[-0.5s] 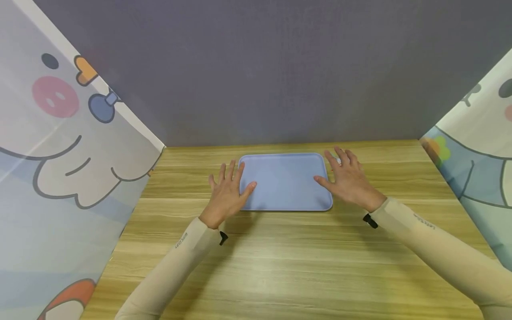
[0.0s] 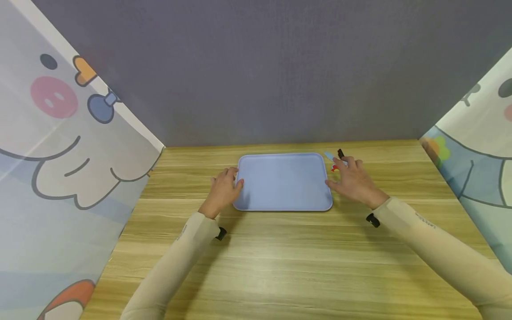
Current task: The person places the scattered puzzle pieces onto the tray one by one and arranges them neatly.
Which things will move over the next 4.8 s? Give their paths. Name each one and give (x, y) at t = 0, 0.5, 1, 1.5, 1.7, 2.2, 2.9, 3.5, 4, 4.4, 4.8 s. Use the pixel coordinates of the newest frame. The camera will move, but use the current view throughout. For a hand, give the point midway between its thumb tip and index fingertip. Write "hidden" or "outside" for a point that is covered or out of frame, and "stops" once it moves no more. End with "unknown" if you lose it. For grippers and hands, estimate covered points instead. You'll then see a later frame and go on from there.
small light blue puzzle piece: hidden (339, 187) (339, 187) (338, 185) (338, 185) (338, 185) (337, 177) (315, 169) (295, 169) (282, 171) (274, 171)
right hand: (333, 170) (343, 173) (343, 187) (339, 188) (339, 188) (339, 188) (338, 178) (313, 171) (292, 171) (278, 173) (271, 174)

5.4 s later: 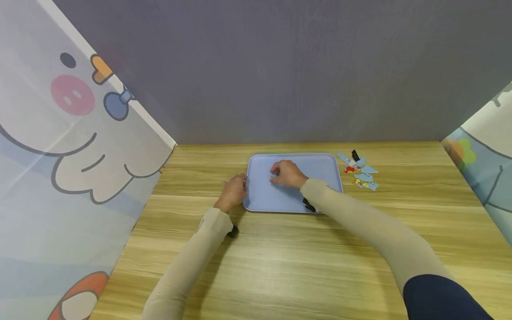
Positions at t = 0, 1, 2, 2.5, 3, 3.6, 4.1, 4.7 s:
small light blue puzzle piece: (274, 176) (262, 173) stops
right hand: (270, 178) (258, 175) (279, 168) (298, 161) (323, 167) (347, 181) (351, 190) (359, 188)

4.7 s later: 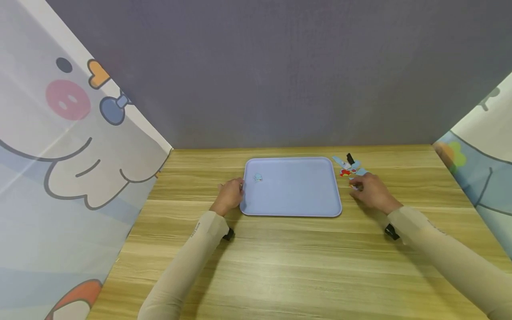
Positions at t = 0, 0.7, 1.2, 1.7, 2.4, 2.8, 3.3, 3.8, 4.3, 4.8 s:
yellow and blue puzzle piece: (355, 187) (357, 187) (354, 186) (351, 179) (336, 172) (324, 171) (307, 170) (293, 173) (277, 178) (272, 181)
right hand: (354, 190) (358, 188) (357, 189) (354, 182) (336, 175) (323, 172) (304, 172) (289, 176) (274, 182) (269, 183)

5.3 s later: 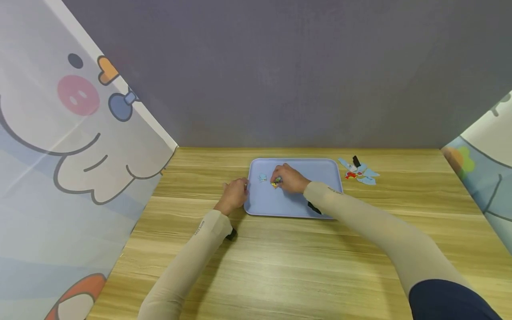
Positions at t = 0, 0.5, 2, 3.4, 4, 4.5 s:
right hand: (275, 186) (274, 186) (265, 187) (266, 179) (285, 173) (309, 171)

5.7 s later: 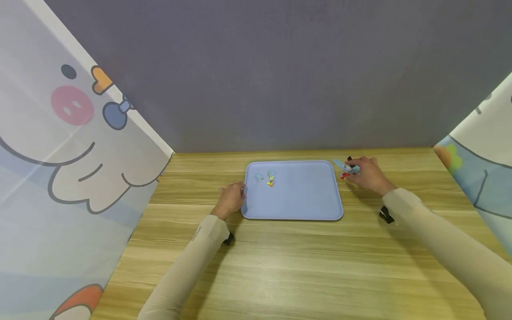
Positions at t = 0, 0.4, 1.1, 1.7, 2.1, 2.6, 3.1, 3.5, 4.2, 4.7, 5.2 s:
right hand: (351, 171) (357, 174) (362, 172) (367, 175) (365, 181) (365, 182) (364, 180) (363, 178) (358, 184) stops

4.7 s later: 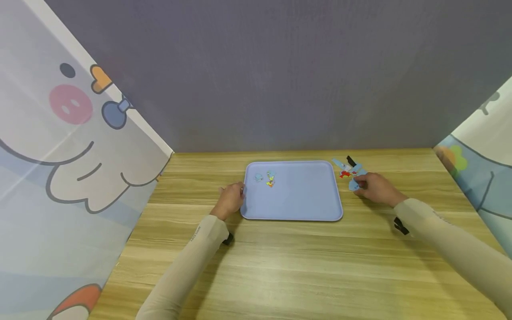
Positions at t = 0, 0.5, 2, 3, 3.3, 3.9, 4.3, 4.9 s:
larger light blue puzzle piece: (354, 185) (353, 186) (334, 177) (303, 175) (297, 178) (286, 179) stops
right hand: (359, 187) (357, 188) (333, 179) (303, 178) (296, 179) (285, 182) (284, 180) (294, 175)

